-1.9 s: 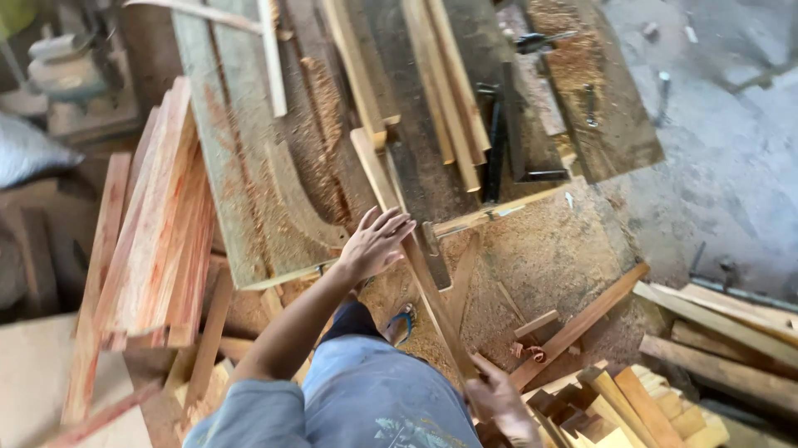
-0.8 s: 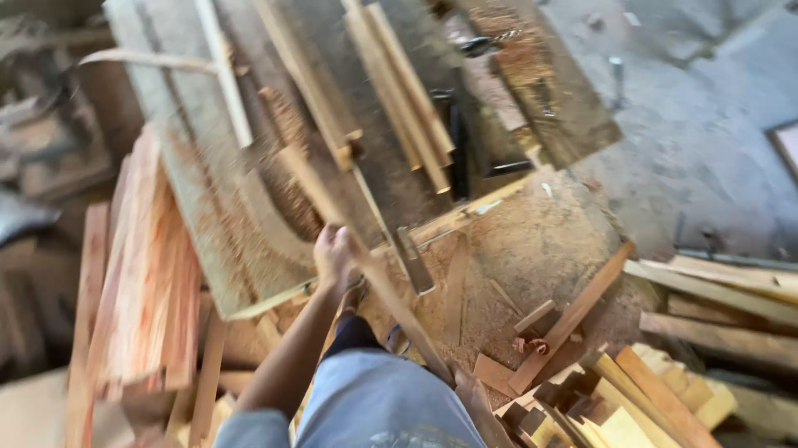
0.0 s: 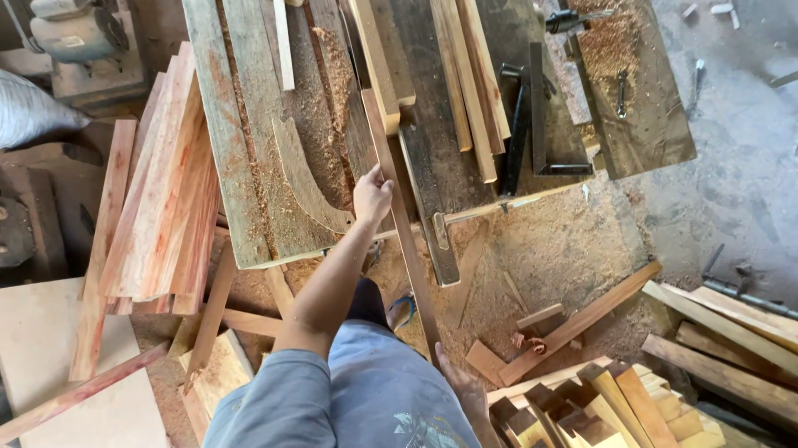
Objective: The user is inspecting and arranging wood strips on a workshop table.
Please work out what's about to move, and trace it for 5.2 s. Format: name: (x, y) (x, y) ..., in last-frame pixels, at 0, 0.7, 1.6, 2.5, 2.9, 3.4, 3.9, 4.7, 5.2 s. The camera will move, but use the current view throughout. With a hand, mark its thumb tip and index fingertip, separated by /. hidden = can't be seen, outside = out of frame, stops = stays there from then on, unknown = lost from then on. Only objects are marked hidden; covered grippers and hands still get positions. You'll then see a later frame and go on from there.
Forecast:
long light-brown wood strip: (401, 227) (403, 242) (409, 245) (422, 252) (422, 255) (402, 253) (366, 241) (328, 220) (293, 200)
left hand: (391, 182)/(379, 163) (379, 195)/(381, 179) (378, 206)/(374, 182) (396, 227)/(405, 238) (409, 243)/(406, 233) (373, 235)/(377, 231) (347, 229)/(348, 219) (361, 260)/(345, 232) (327, 268)/(359, 265)
right hand: (434, 380)/(442, 344) (431, 391)/(447, 373) (468, 397)/(455, 382) (497, 398)/(487, 396) (503, 402)/(471, 391) (500, 384)/(476, 375) (469, 363)/(463, 343) (422, 313)/(389, 324) (365, 348)/(366, 299)

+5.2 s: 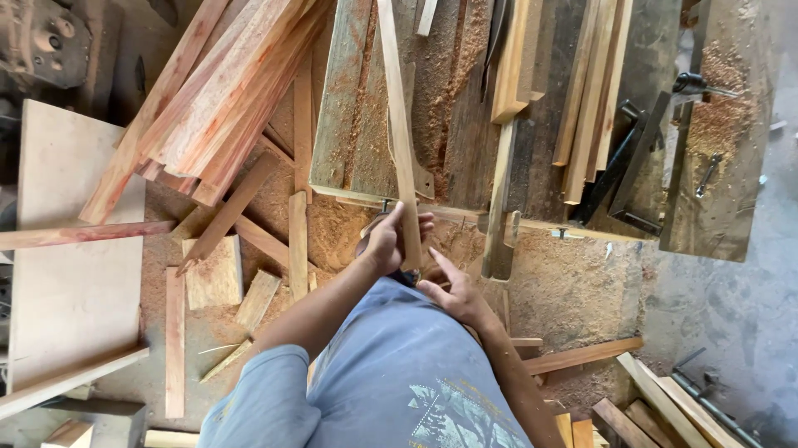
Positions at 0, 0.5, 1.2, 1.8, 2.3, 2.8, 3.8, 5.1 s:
long light-brown wood strip: (399, 124) (402, 135) (407, 66) (439, 3) outside (441, 7) (446, 14) outside
left hand: (399, 202)/(428, 213) (390, 197)/(417, 194) (395, 133)/(415, 117) (421, 51)/(445, 45) (420, 31)/(445, 25) (425, 47)/(446, 52) (441, 55)/(447, 58) (432, 39)/(462, 19)
right hand: (421, 286)/(432, 244) (445, 285)/(447, 265) (461, 278)/(467, 262) (465, 281)/(471, 265) (469, 279)/(475, 263) stops

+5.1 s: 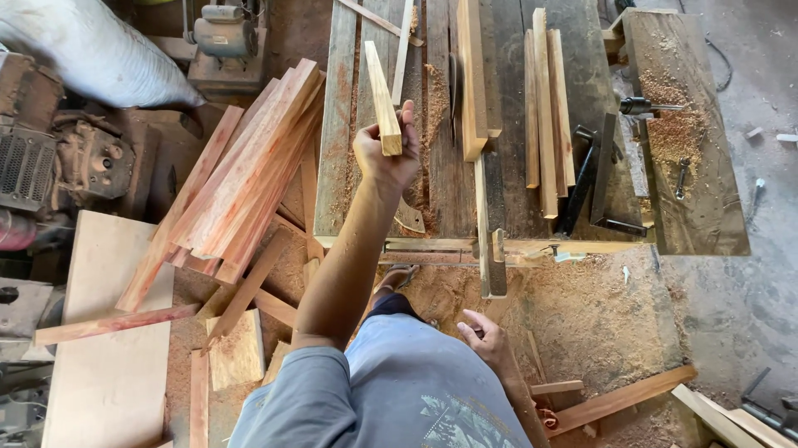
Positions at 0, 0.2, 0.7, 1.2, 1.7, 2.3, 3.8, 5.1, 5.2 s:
long light-brown wood strip: (380, 90) (378, 89) (381, 92) (406, 150) (404, 152) (402, 153) (393, 95) (385, 98) (383, 99)
left hand: (382, 125)/(401, 107) (382, 122)/(403, 103) (379, 124)/(400, 109) (411, 234)/(426, 219) (409, 236)/(424, 218) (421, 237)/(428, 231) (389, 146)/(412, 126) (382, 132)/(417, 121) (379, 131)/(414, 121)

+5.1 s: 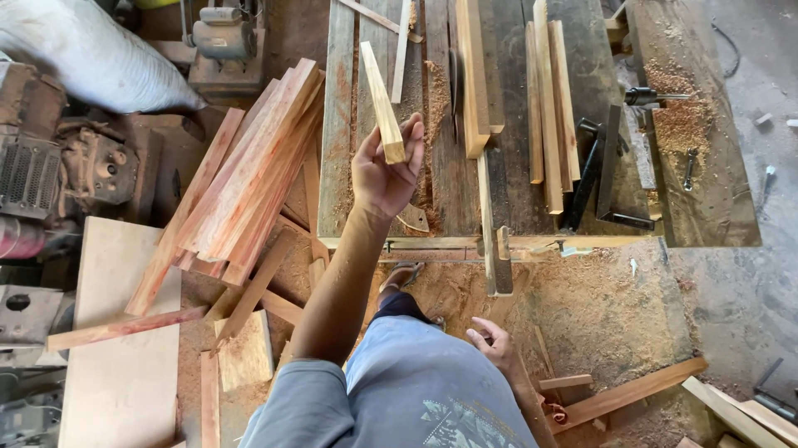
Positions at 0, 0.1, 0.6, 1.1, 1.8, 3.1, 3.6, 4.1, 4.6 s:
long light-brown wood strip: (379, 93) (377, 93) (378, 94) (379, 96) (391, 104) (465, 266) (461, 248) (459, 245) (460, 238)
left hand: (376, 128)/(411, 116) (374, 127)/(409, 116) (368, 123)/(403, 111) (369, 124)/(407, 115) (413, 229)/(417, 225) (470, 220)/(459, 202) (463, 201)/(454, 188) (462, 196)/(454, 184) (462, 190)/(455, 179)
right hand: (470, 332)/(475, 319) (469, 332)/(475, 318) (469, 333)/(474, 322) (468, 333)/(474, 320) (475, 304)/(485, 282) (466, 401)/(478, 378) (458, 409)/(472, 376) (452, 411)/(460, 380) (458, 404)/(459, 370)

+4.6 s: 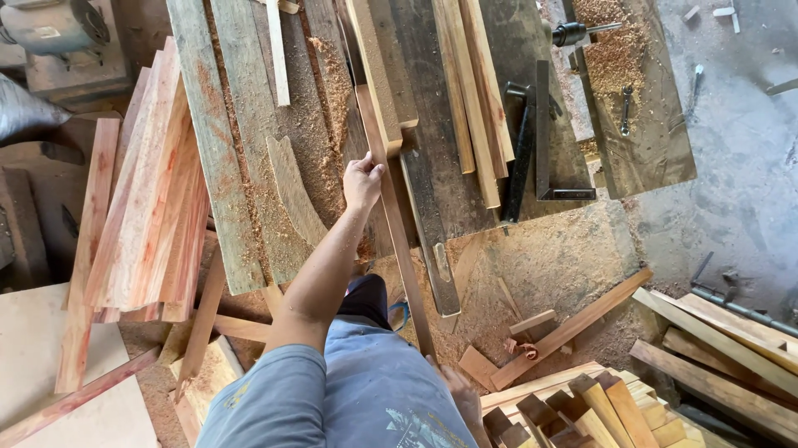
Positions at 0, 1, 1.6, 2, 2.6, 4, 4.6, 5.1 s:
long light-brown wood strip: (395, 221) (388, 213) (399, 239) (397, 230) (390, 211) (385, 187) (384, 185) (381, 175)
left hand: (383, 165)/(372, 152) (380, 180)/(375, 170) (390, 203)/(384, 194) (388, 195)/(381, 187) (382, 176)/(374, 168) (378, 151)/(370, 144) (381, 181)/(377, 179) (379, 169)/(374, 167)
right hand: (436, 384)/(430, 354) (427, 377)/(425, 348) (442, 400)/(435, 371) (437, 392)/(432, 362) (431, 369)/(427, 346) (415, 346)/(417, 319) (414, 339)/(414, 312) (413, 326)/(415, 299)

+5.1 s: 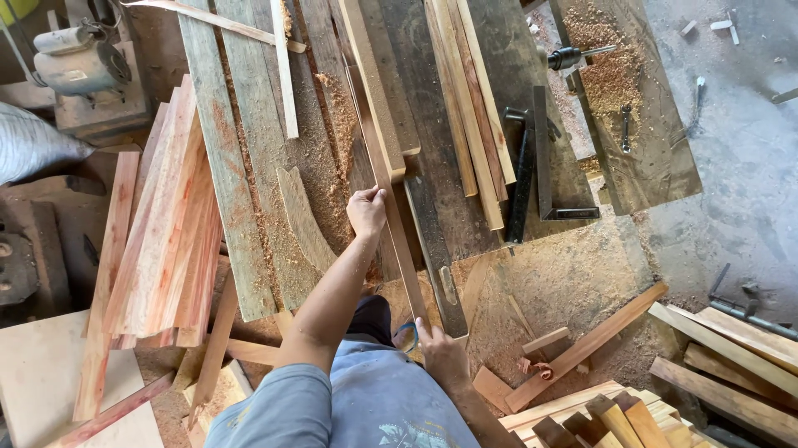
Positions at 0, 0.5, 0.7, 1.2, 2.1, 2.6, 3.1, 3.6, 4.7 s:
long light-brown wood strip: (385, 195) (383, 187) (383, 185) (381, 181) (376, 164) (375, 152) (375, 145) (373, 140) (369, 122)
right hand: (419, 344)/(420, 317) (423, 327)/(418, 307) (423, 326)/(417, 302) (424, 321)/(416, 298) (410, 302)/(410, 278) (405, 291)/(408, 266) (407, 282)/(405, 258) (412, 280)/(404, 250) (405, 258)/(396, 233)

